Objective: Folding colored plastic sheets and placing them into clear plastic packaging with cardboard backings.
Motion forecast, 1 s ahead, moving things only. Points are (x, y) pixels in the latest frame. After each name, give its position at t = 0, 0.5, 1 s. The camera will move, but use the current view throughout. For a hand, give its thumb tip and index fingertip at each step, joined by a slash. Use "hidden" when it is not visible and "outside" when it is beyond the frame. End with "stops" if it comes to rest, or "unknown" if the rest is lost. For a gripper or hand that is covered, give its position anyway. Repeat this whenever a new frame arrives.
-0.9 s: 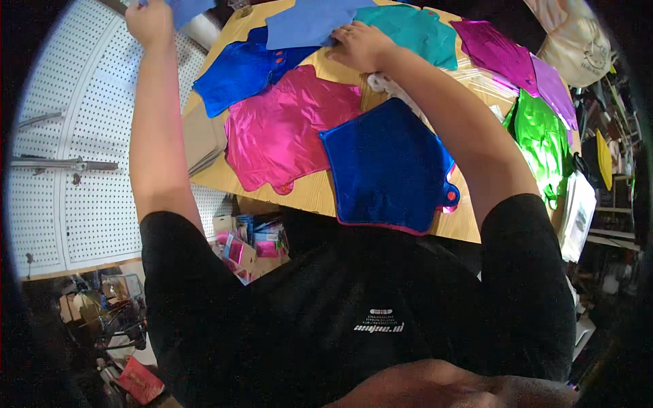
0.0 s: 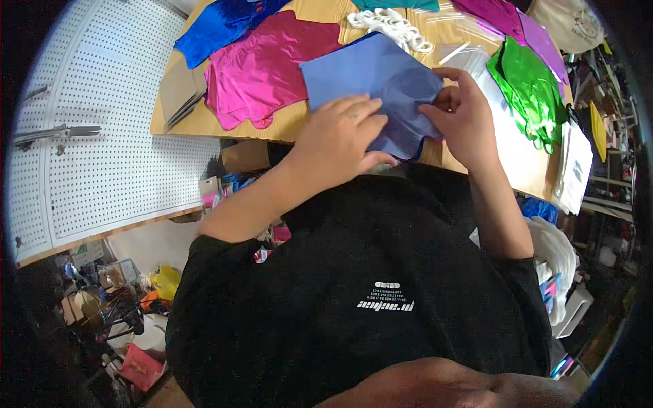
left hand: (386, 158)/(382, 118) (374, 26)/(377, 9) outside
right hand: (424, 110)/(432, 75) (438, 114)/(456, 77) (448, 103)/(464, 69)

